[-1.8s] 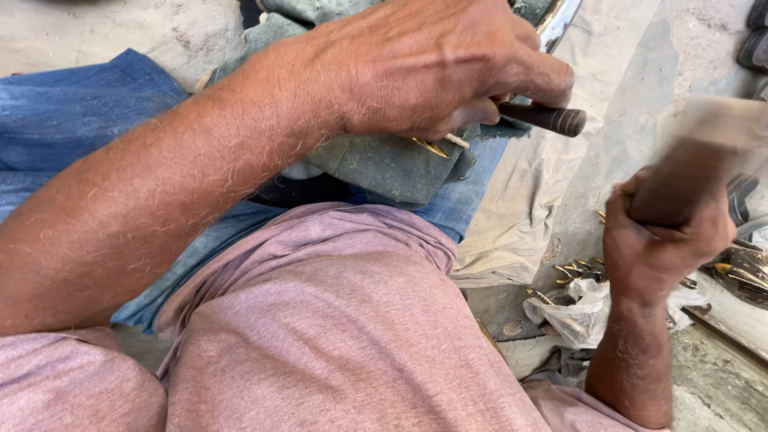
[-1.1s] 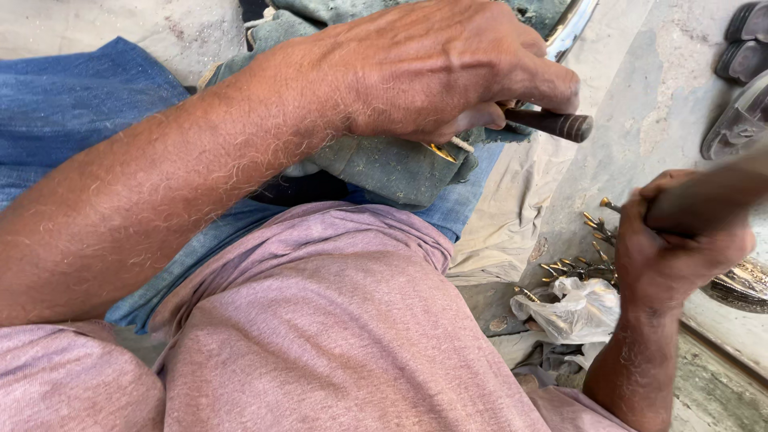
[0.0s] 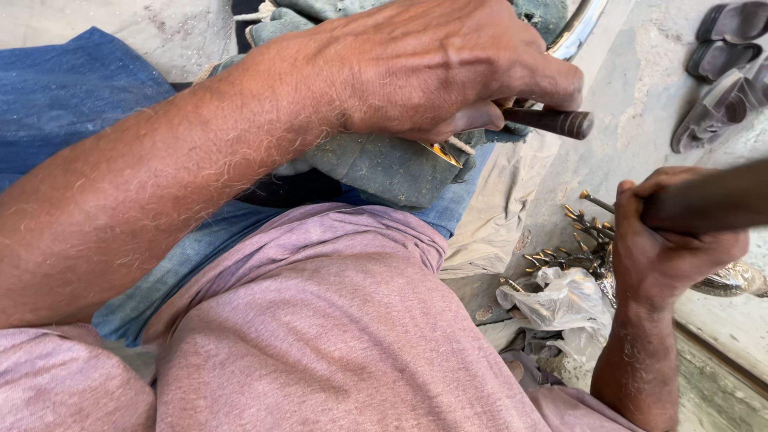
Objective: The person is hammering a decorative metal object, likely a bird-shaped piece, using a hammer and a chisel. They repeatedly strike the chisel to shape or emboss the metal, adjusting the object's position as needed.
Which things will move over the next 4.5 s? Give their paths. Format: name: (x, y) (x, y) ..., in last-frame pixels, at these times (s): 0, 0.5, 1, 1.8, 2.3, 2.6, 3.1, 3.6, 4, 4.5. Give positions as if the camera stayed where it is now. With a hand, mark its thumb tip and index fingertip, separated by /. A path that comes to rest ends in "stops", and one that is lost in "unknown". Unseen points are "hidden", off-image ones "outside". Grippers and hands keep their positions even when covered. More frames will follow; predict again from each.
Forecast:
wooden mallet stick: (713, 199) (704, 175) (733, 191) (753, 160) (758, 175) (744, 135) (756, 160) (704, 95) (698, 99) outside
dark steel chisel: (546, 120) (539, 117) (531, 106) (528, 87) (529, 80) (523, 75) (519, 60) (512, 49) (506, 47) (505, 34)
left hand: (493, 124)/(540, 102) (489, 125)/(549, 92) (486, 125)/(544, 83) (487, 107)/(554, 61) (474, 86)/(539, 54) (465, 86)/(543, 50) (472, 83)/(549, 25) (461, 76)/(541, 8) (464, 77)/(528, 8) (465, 76)/outside
right hand: (647, 182)/(687, 174) (656, 182)/(683, 179) (665, 182)/(688, 180) (678, 178)/(705, 174) (668, 182)/(696, 178) (679, 161)/(711, 160) (669, 154)/(709, 146) (674, 154)/(697, 144) (684, 168)/(720, 142) (704, 154)/(731, 146)

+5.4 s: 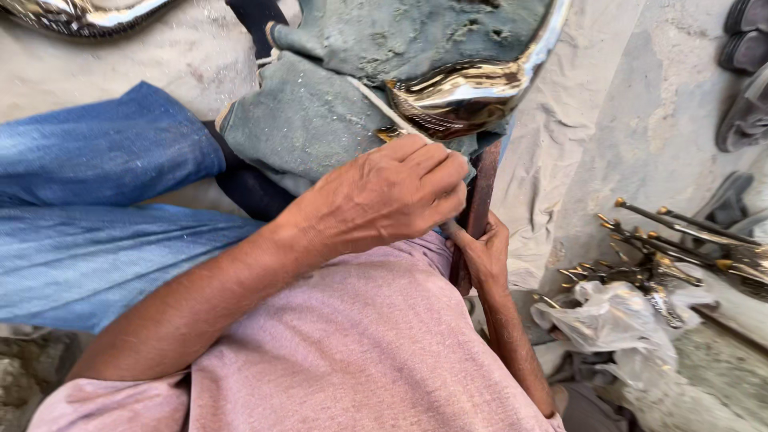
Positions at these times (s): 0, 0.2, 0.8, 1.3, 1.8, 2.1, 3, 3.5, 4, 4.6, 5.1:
wooden mallet stick: (478, 210) (473, 205) (465, 200) (460, 202) (592, 218) (597, 213) (571, 175) (557, 175) (576, 205) (592, 206) (537, 177)
dark steel chisel: (451, 227) (437, 218) (398, 196) (497, 115) (534, 119) (547, 104) (537, 121) (531, 126) (533, 128) (531, 132) (525, 141)
brass bird figurine: (462, 96) (452, 101) (448, 95) (489, 121) (489, 121) (489, 121) hidden hidden hidden hidden hidden
left hand: (438, 195)/(444, 184) (432, 182)/(418, 177) (409, 168)/(425, 164) (469, 126)/(506, 105) (502, 132)/(543, 102) (513, 126)/(573, 83) (492, 133)/(554, 104) (488, 137)/(544, 115) (499, 140)/(538, 113) (491, 139)/(544, 118) (487, 141)/(535, 127)
right hand: (446, 221)/(454, 221) (442, 222)/(451, 221) (437, 220)/(445, 220) (435, 227)/(442, 226) (519, 237)/(549, 206) (540, 221)/(564, 210) (560, 204)/(582, 194) (556, 209)/(570, 205) (531, 214)/(563, 202) (535, 215)/(556, 212) (520, 215)/(539, 219)

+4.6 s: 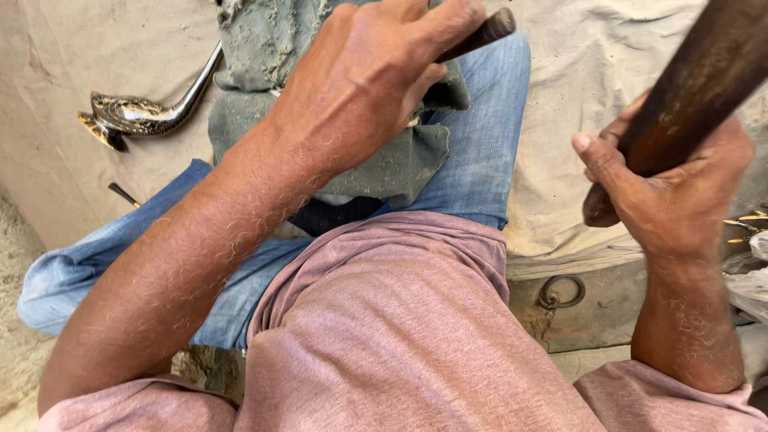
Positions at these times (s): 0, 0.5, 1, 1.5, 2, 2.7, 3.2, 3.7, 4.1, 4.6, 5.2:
wooden mallet stick: (678, 102) (580, 92) (600, 96) (671, 125) (663, 131) (562, 132) (653, 161) (563, 147) (589, 152) (590, 152) (604, 155)
dark steel chisel: (476, 37) (479, 53) (481, 58) (483, 77) (476, 91) (467, 111) (470, 120) (469, 128) (471, 130) (468, 135) (469, 142)
left hand: (434, 71)/(474, 9) (435, 77)/(476, 28) (436, 75)/(482, 37) (439, 79)/(460, 64) (437, 97)/(458, 80) (441, 110)/(465, 92) (441, 126)/(459, 106) (438, 127)/(458, 108) (444, 130)/(461, 111) (442, 135)/(455, 120) (439, 138)/(455, 127)
right hand: (583, 147)/(617, 132) (570, 153)/(602, 150) (573, 148)/(606, 137) (579, 149)/(599, 150) (566, 160)/(589, 161) (552, 177)/(576, 176) (558, 174)/(576, 176) (549, 175)/(570, 186) (546, 182)/(572, 188) (557, 184)/(576, 183) (562, 186)/(583, 189)

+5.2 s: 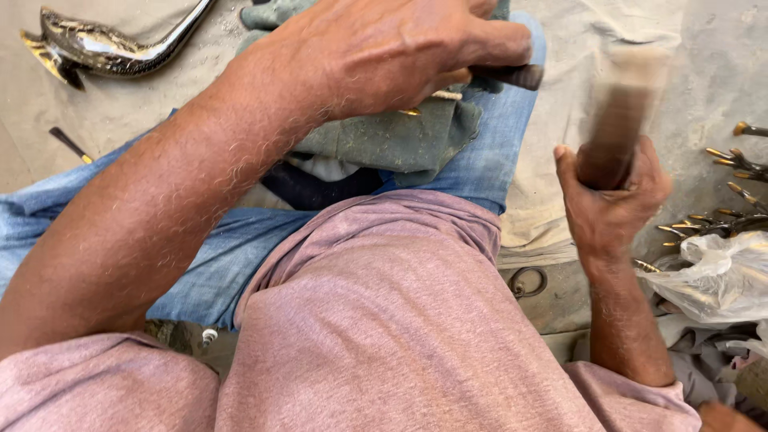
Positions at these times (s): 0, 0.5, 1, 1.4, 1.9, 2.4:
wooden mallet stick: (619, 120) (686, 137) (620, 116) (636, 113) (707, 193) (675, 109)
dark steel chisel: (506, 74) (509, 73) (513, 78) (517, 77) (523, 78) (531, 64)
left hand: (473, 68)/(493, 55) (465, 69)/(508, 49) (475, 84)/(517, 57) (479, 86)/(516, 52) (484, 91)/(523, 57) (493, 97)/(543, 36)
right hand: (571, 151)/(593, 156) (569, 151)/(596, 155) (582, 153)/(609, 152) (594, 146)/(619, 153) (648, 148)/(679, 154) (571, 164)/(596, 154)

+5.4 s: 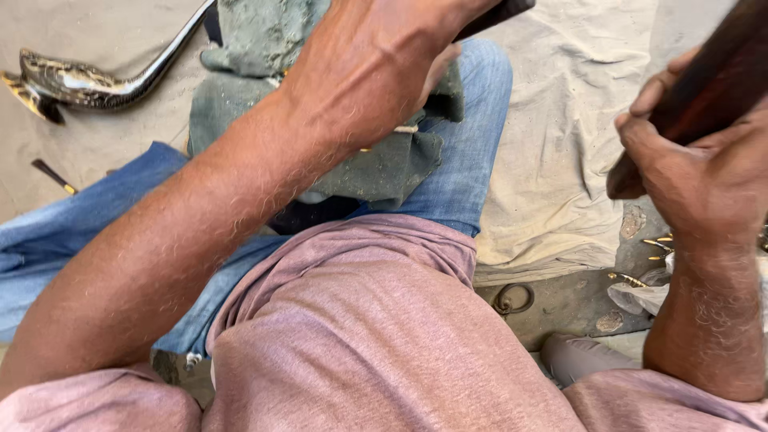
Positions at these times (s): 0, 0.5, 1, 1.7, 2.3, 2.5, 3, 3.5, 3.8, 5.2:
wooden mallet stick: (702, 94) (610, 102) (559, 126) (504, 165) (519, 179) (519, 170) (455, 148) (540, 181) (518, 165) (458, 209)
dark steel chisel: (494, 16) hidden hidden (375, 89) (371, 101) (369, 106) (371, 117) (378, 124) (396, 126) (203, 79)
right hand: (642, 120)/(665, 100) (628, 126)/(636, 129) (567, 149)/(578, 145) (519, 161)/(532, 140) (520, 164)/(536, 150) (518, 167)/(529, 161) (512, 167)/(524, 163) (529, 164)/(541, 164) (547, 167)/(565, 168) (448, 236)/(472, 205)

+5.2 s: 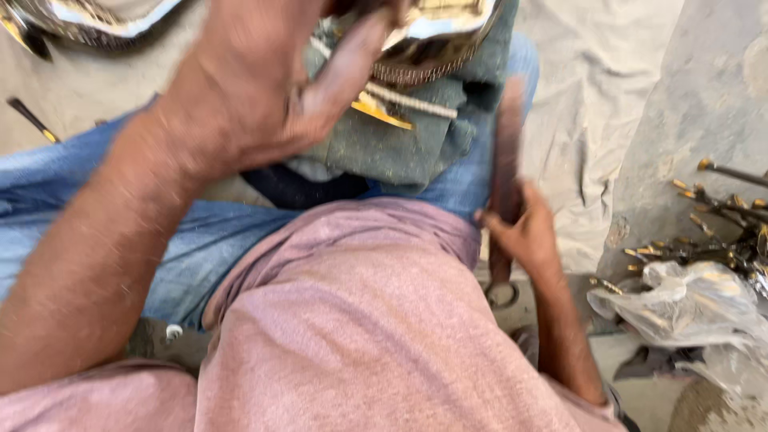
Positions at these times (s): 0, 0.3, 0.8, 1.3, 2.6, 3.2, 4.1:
wooden mallet stick: (505, 180) (463, 203) (463, 221) (476, 208) (416, 114) (416, 114) outside
dark steel chisel: (360, 10) (354, 72) (347, 132) (318, 115) (324, 128) (325, 25) outside
brass bird figurine: (430, 42) (420, 34) outside outside outside outside outside
tattered green cloth: (390, 134) (390, 134) (390, 134) (390, 134) outside outside outside
left hand: (399, 47)/(408, 12) (389, 117)/(400, 103) (365, 94)/(377, 74) (346, 100)/(359, 41) (322, 81)/(330, 67) (288, 24)/outside outside
right hand: (473, 211)/(499, 184) (449, 192)/(470, 171) (448, 169)/(470, 162) (465, 164)/(484, 155) (380, 18)/outside outside outside

